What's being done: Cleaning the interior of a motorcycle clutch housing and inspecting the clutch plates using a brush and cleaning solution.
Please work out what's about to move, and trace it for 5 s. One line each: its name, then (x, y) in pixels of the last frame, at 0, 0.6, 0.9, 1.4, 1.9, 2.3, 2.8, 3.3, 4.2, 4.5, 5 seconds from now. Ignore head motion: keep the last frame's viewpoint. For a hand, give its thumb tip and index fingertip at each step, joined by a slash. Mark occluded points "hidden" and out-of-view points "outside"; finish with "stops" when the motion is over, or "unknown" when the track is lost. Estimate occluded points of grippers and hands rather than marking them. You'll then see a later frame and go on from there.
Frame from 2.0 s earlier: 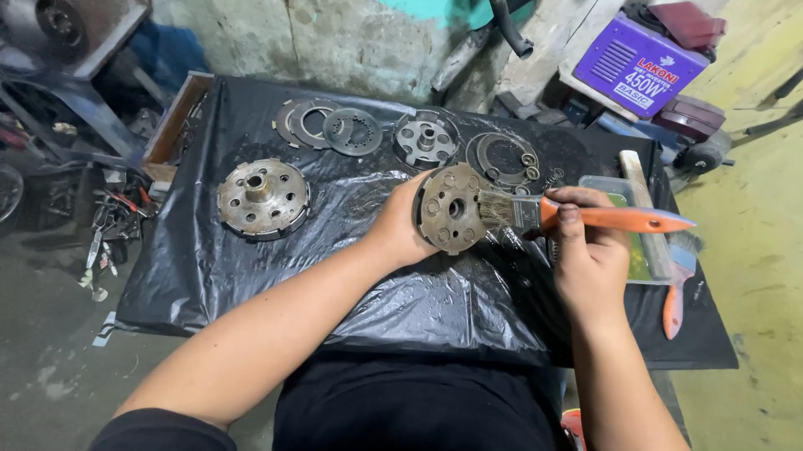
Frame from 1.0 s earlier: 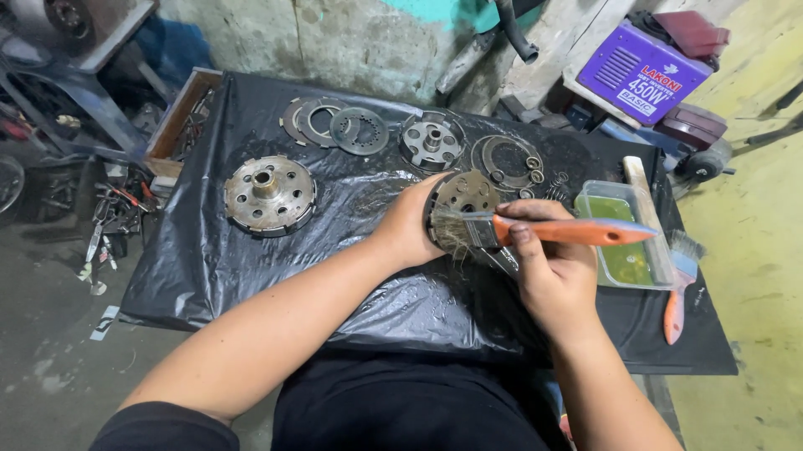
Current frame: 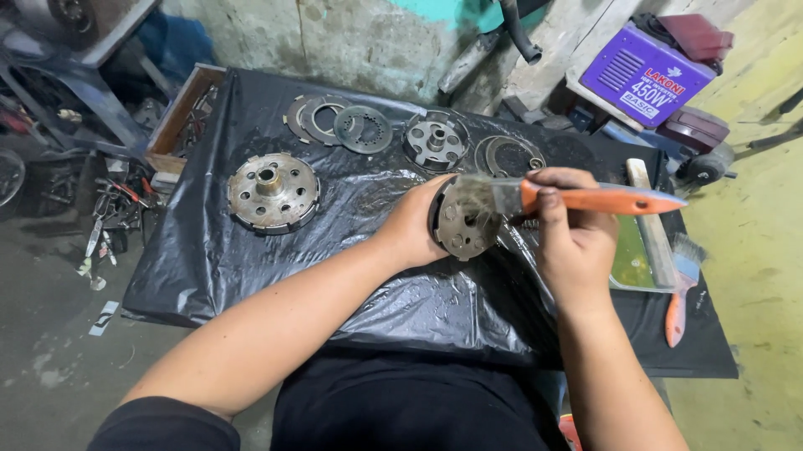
round metal clutch housing: (467, 218) (466, 214) (466, 218) (460, 206) (455, 193) (445, 192) (450, 195) (457, 202) (437, 174) (439, 176) (447, 191)
orange-handled paintbrush: (562, 198) (543, 220) (564, 193) (591, 191) (576, 194) (553, 200) (565, 183) (567, 174) (537, 198) (551, 195) (544, 201)
left hand: (481, 243)/(480, 199) (482, 232)/(479, 189) (482, 240)/(482, 197) (481, 229)/(474, 190) (455, 208)/(455, 174) (450, 205)/(447, 174) (452, 207)/(450, 178) (455, 216)/(456, 188) (448, 180)/(435, 159) (450, 182)/(437, 160) (451, 201)/(446, 177)
right hand: (548, 186)/(540, 185) (526, 211)/(521, 207) (552, 183)/(543, 182) (582, 176)/(575, 181) (568, 182)/(560, 186) (539, 190)/(527, 186) (559, 169)/(542, 171) (561, 162)/(548, 163) (526, 190)/(519, 189) (551, 186)/(533, 182) (545, 192)/(530, 184)

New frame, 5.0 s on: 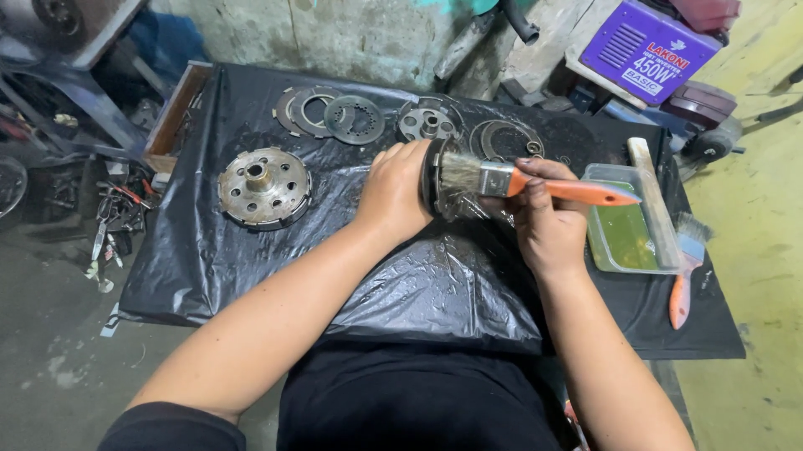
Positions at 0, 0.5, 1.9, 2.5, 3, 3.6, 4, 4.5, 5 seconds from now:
round metal clutch housing: (439, 179) (439, 179) (440, 179) (449, 189) stops
orange-handled paintbrush: (537, 185) (538, 186) (534, 188) (545, 185) (551, 197) (551, 190) (554, 188) (553, 189) (556, 181)
left hand: (444, 190)/(437, 165) (445, 188)/(438, 163) (447, 188)/(438, 168) (455, 197)/(447, 176) stops
right hand: (537, 177)/(523, 168) (533, 180)/(528, 170) (532, 177)/(527, 170) (544, 176)/(542, 166) (554, 185)/(542, 171) (552, 172)/(536, 174) (558, 173)/(542, 173) (552, 174)/(538, 171) (555, 167)/(548, 162)

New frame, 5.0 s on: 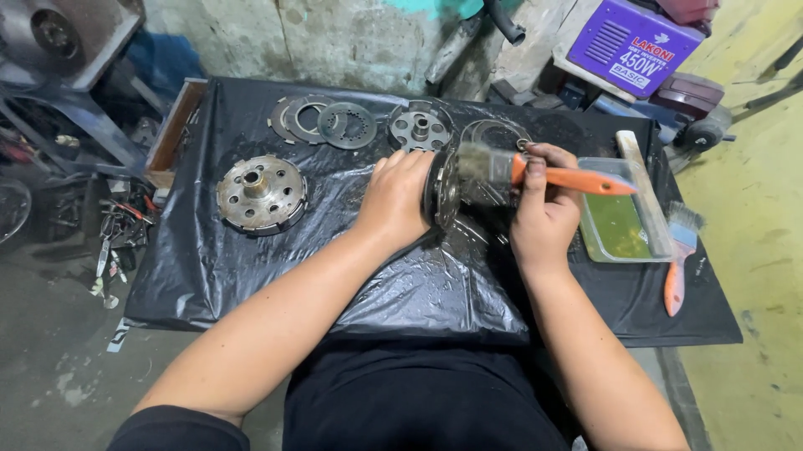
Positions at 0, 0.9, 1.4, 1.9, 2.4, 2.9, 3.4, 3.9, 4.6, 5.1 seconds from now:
orange-handled paintbrush: (542, 174) (551, 170) (552, 181) (565, 171) (556, 177) (536, 177) (543, 180) (548, 175) (532, 191) (528, 182)
left hand: (443, 200)/(436, 176) (455, 192)/(444, 163) (454, 199)/(441, 162) (455, 202)/(443, 169) (452, 190)/(442, 165) (447, 200)/(443, 171) (448, 199)/(442, 171) (450, 198)/(441, 176) (449, 183)/(434, 165) (449, 185)/(434, 164)
right hand: (540, 160)/(534, 156) (549, 159)/(542, 160) (553, 169)/(539, 167) (565, 157)/(555, 156) (558, 165)/(546, 163) (531, 165)/(521, 165) (544, 167)/(529, 168) (543, 162)/(536, 162) (525, 175)/(513, 177) (519, 169)/(508, 177)

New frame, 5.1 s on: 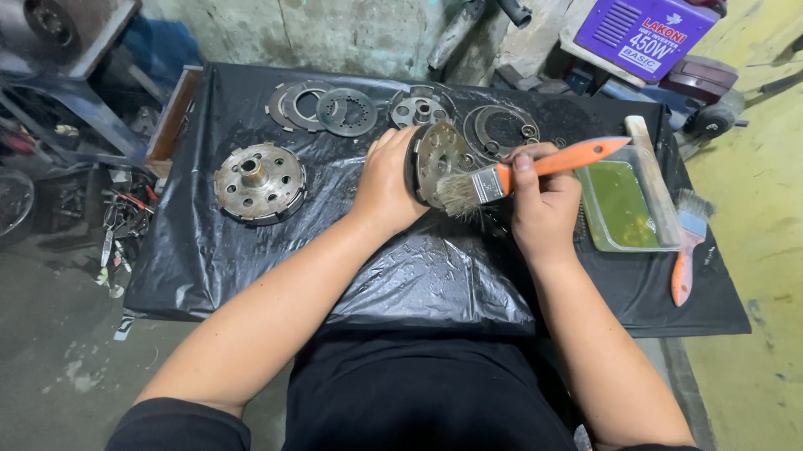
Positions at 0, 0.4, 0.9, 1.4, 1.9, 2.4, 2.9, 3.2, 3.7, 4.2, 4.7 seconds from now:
orange-handled paintbrush: (532, 170) (550, 166) (563, 162) (552, 167) (546, 167) (538, 164) (537, 165) (545, 164) (534, 165) (524, 171) (531, 169)
right hand: (523, 156)/(511, 165) (548, 149)/(532, 158) (559, 146)/(554, 146) (545, 152)/(542, 147) (532, 154)/(535, 150) (526, 152)/(529, 147) (524, 151)/(527, 147) (537, 150)/(538, 146) (534, 156)/(537, 146) (519, 166)/(526, 155) (531, 162)/(536, 151)

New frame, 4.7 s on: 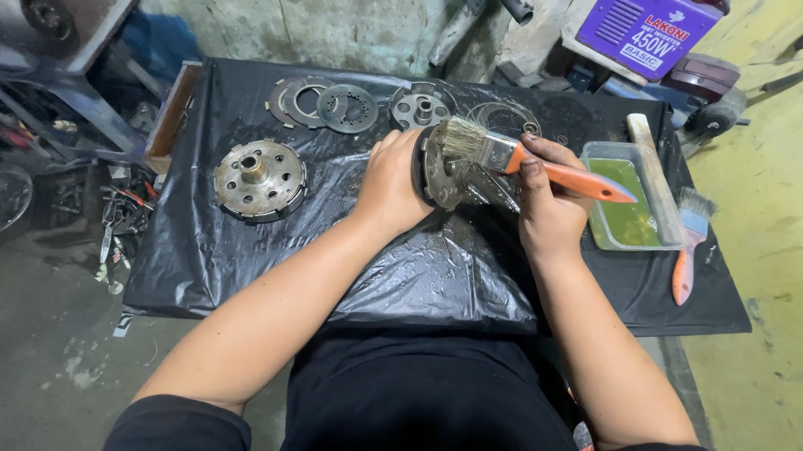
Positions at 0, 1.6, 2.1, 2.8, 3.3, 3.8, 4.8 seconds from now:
round metal clutch housing: (440, 167) (431, 151) stops
orange-handled paintbrush: (534, 165) (545, 173) (526, 178) (522, 185) (520, 185) (534, 183) (529, 181)
right hand: (535, 158)/(539, 148) (543, 158)/(537, 155) (512, 166)/(516, 162) (507, 176)/(512, 166) (506, 177)/(512, 167) (522, 174)/(524, 164) (516, 170)/(520, 162)

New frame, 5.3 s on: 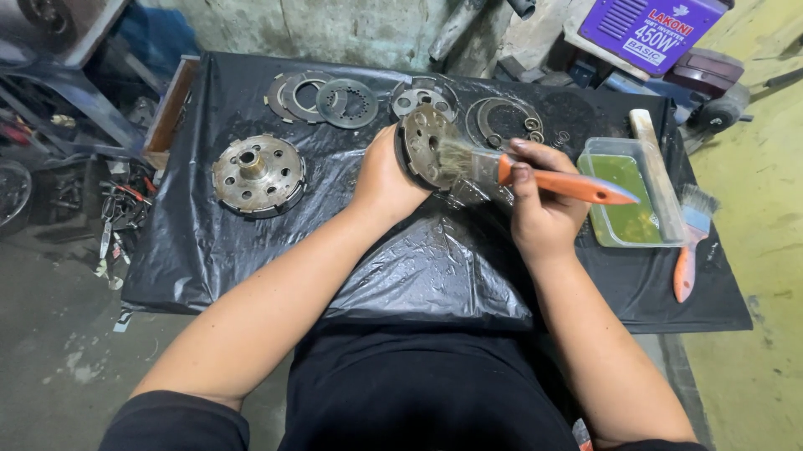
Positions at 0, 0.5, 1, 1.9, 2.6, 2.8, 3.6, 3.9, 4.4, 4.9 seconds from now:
round metal clutch housing: (427, 148) (428, 147) (433, 147) (439, 175) (441, 171) (441, 166) (426, 144) (428, 142) (433, 154) (437, 160)
orange-handled paintbrush: (532, 175) (544, 169) (560, 166) (582, 159) (584, 161) (585, 159) (526, 155) (562, 147) (699, 118) (673, 148)
left hand: (453, 168)/(435, 139) (453, 168)/(435, 138) (454, 171)/(435, 140) (453, 182)/(435, 148) (459, 172)/(446, 149) (456, 168)/(443, 145) (435, 149)/(420, 129) (434, 153)/(419, 128) (438, 168)/(431, 125) (448, 177)/(435, 128)
right hand: (521, 164)/(524, 154) (534, 157)/(535, 146) (560, 155)/(562, 143) (591, 150)/(593, 135) (591, 150)/(593, 134) (591, 150)/(591, 134) (508, 148)/(512, 145) (557, 130)/(556, 125) (675, 109)/(713, 92) (679, 125)/(696, 119)

